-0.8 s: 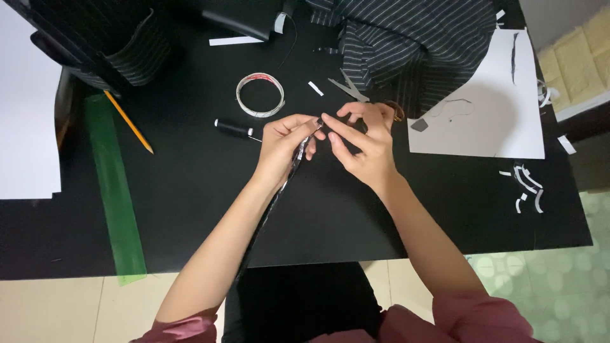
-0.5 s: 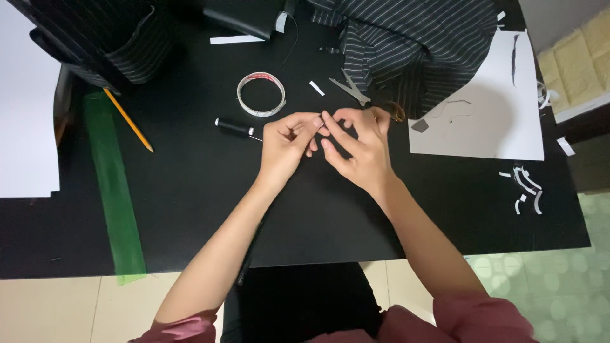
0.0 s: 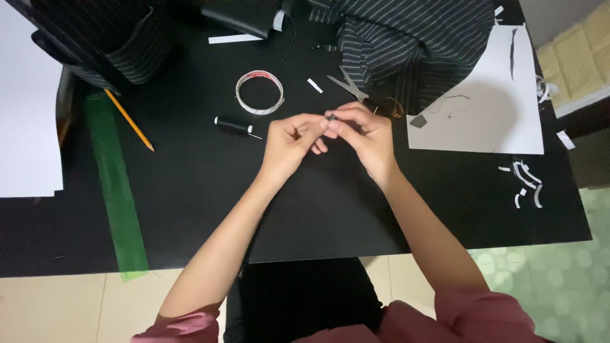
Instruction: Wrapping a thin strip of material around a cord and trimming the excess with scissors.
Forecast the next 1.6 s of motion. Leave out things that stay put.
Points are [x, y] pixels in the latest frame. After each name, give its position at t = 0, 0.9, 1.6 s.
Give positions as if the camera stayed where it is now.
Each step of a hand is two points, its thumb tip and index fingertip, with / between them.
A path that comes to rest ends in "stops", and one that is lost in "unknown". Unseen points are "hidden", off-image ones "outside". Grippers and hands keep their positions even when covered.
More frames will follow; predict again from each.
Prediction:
thin black pinstriped fabric strip: [255, 233] [323, 127] [314, 130]
left hand: [327, 123]/[331, 122] [286, 146]/[284, 145] [225, 164]/[230, 180]
right hand: [327, 124]/[328, 115] [417, 89]/[413, 88] [399, 90]/[396, 87]

